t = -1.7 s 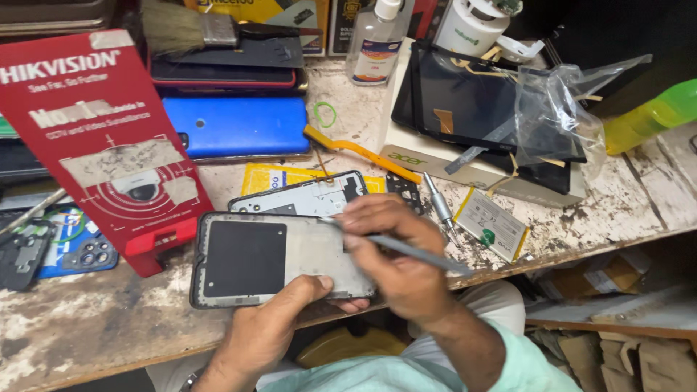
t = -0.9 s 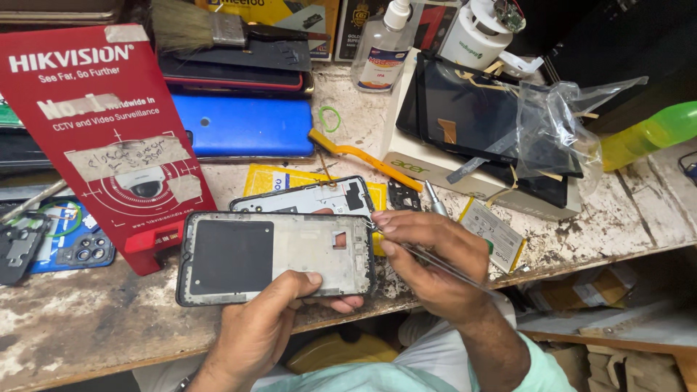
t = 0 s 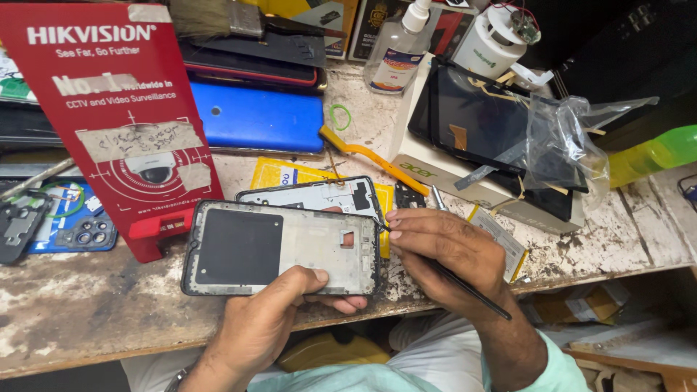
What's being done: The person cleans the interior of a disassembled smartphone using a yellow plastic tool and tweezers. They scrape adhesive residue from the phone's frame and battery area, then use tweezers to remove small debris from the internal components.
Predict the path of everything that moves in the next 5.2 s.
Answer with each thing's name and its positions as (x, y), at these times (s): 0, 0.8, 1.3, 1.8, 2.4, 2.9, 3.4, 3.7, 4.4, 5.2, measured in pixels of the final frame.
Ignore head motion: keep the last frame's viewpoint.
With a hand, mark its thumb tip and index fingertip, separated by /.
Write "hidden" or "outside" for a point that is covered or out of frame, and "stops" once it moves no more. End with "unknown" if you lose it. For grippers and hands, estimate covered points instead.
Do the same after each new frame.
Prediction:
grey phone frame with black patch: (281, 252) (283, 253) (288, 249) (290, 251) (286, 249) (285, 251) (287, 253) (291, 255) (305, 258) (320, 279)
black metal tweezers: (444, 270) (422, 266) (457, 267) (462, 269) (458, 269) (433, 272) (427, 272) (396, 269) (386, 262) (422, 301)
left hand: (315, 275)/(341, 266) (317, 281)/(340, 266) (319, 275)/(343, 261) (320, 276)/(344, 265) (319, 276)/(343, 263) (319, 279)/(344, 266) (319, 282)/(342, 276) (320, 285)/(343, 283) (330, 286)/(346, 295) (320, 269)/(331, 228)
right hand: (394, 245)/(399, 236) (368, 251)/(373, 243) (400, 245)/(407, 233) (402, 246)/(410, 237) (398, 246)/(405, 237) (377, 249)/(384, 240) (366, 251)/(370, 242) (350, 249)/(352, 237) (337, 243)/(338, 229) (368, 271)/(380, 259)

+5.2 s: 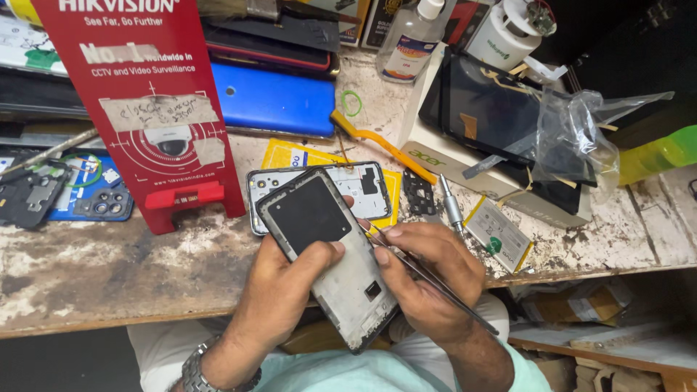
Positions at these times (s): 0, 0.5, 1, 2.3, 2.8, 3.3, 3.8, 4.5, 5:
black metal tweezers: (432, 281) (423, 291) (425, 292) (420, 286) (416, 282) (420, 288) (416, 282) (411, 283) (405, 278)
left hand: (332, 247)/(343, 208) (334, 246)/(341, 217) (333, 245)/(339, 217) (335, 245)/(340, 216) (336, 247)/(341, 224) (328, 246)/(335, 205) (330, 250)/(340, 211) (330, 252)/(338, 214) (328, 252)/(337, 231)
right hand: (379, 251)/(392, 238) (376, 254)/(386, 241) (376, 254)/(386, 244) (375, 250)/(385, 240) (372, 244)/(383, 234) (373, 254)/(382, 243) (365, 246)/(374, 233) (366, 244)/(374, 231) (358, 241)/(365, 228)

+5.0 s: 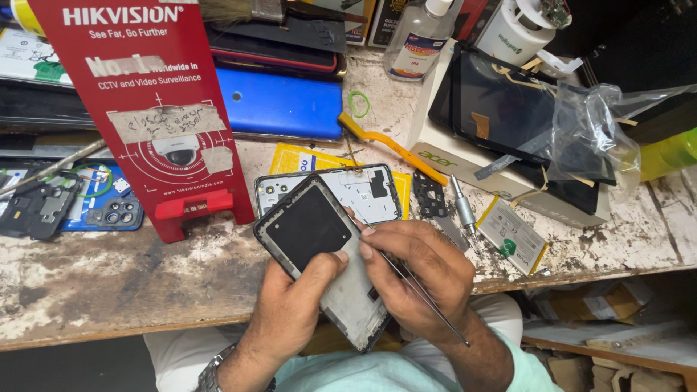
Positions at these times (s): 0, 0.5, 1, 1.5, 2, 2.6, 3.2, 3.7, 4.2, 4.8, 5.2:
grey phone frame with black patch: (328, 261) (332, 264) (338, 271) stops
black metal tweezers: (414, 285) (408, 280) (412, 258) (402, 248) (402, 248) (409, 245) (413, 264) (409, 261) (411, 256) (412, 267) (410, 268)
left hand: (335, 259)/(344, 237) (340, 262)/(349, 245) (340, 267)/(340, 231) (334, 269)/(331, 210) (336, 269)/(330, 209) (336, 268)/(333, 213) (340, 269)/(330, 196) stops
right hand: (365, 248)/(372, 235) (360, 241)/(367, 227) (360, 223)/(367, 211) (349, 219)/(355, 207) (349, 218)/(354, 206) (360, 210)/(366, 201) (367, 216)/(374, 208) (364, 214)/(371, 206) (364, 213)/(371, 205) (364, 219)/(372, 213) (363, 219)/(370, 212)

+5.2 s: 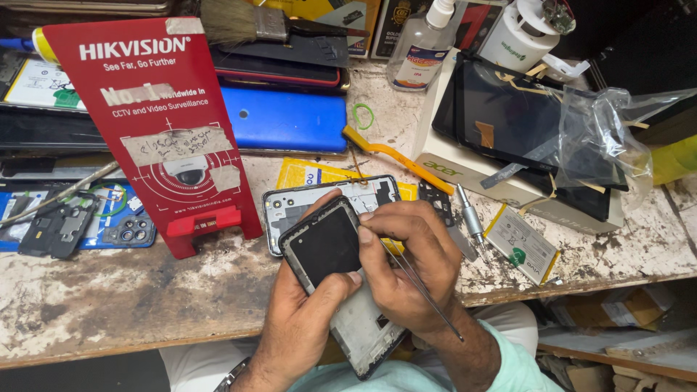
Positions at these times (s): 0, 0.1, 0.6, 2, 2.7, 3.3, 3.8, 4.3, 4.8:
black metal tweezers: (413, 279) (412, 279) (416, 269) (413, 282) (410, 282) (408, 281) (408, 281) (394, 245) (394, 247)
right hand: (365, 230)/(373, 224) (365, 229)/(373, 223) (363, 230)/(370, 221) (363, 238)/(372, 229) (363, 237)/(371, 228) (363, 237)/(368, 228) (365, 236)/(371, 225) (358, 213)/(365, 205) (363, 219)/(372, 206)

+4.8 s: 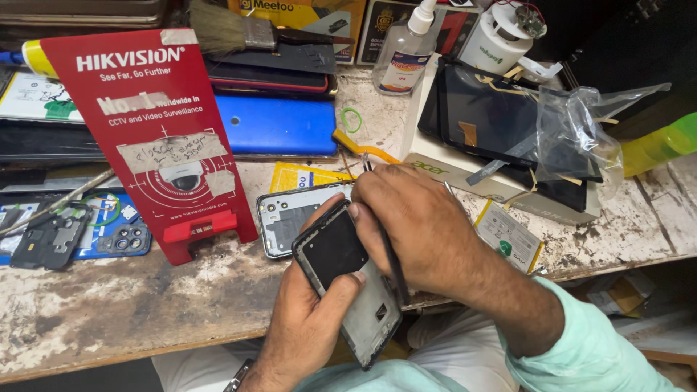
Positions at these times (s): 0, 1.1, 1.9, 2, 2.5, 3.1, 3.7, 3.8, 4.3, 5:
black metal tweezers: (388, 236) (439, 255) (407, 263) stops
left hand: (351, 279)/(336, 203) (345, 270)/(348, 240) (352, 271)/(352, 249) (353, 271)/(354, 252) (353, 271)/(354, 249) (351, 270)/(355, 254) (350, 268)/(352, 252) (349, 268)/(350, 253) (351, 269)/(352, 248) (349, 270)/(354, 255)
right hand: (357, 212)/(365, 200) (403, 227)/(396, 202) (368, 239)/(368, 231) (367, 239)/(368, 231) (363, 237)/(364, 230) (365, 239)/(366, 231) stops

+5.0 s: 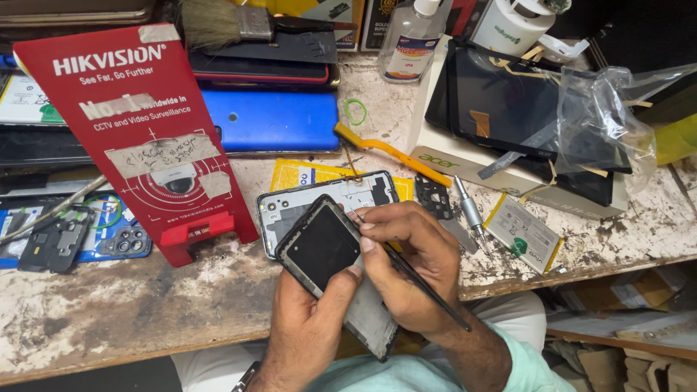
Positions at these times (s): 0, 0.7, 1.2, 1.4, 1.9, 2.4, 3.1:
black metal tweezers: (411, 272) (406, 271) (399, 269) (397, 270) (402, 275) (399, 274) (392, 269)
right hand: (368, 243)/(369, 238) (363, 244)/(362, 235) (359, 241)/(359, 232) (358, 243)/(357, 233) (360, 245)/(360, 238) (360, 245)/(360, 237) (353, 241)/(355, 231)

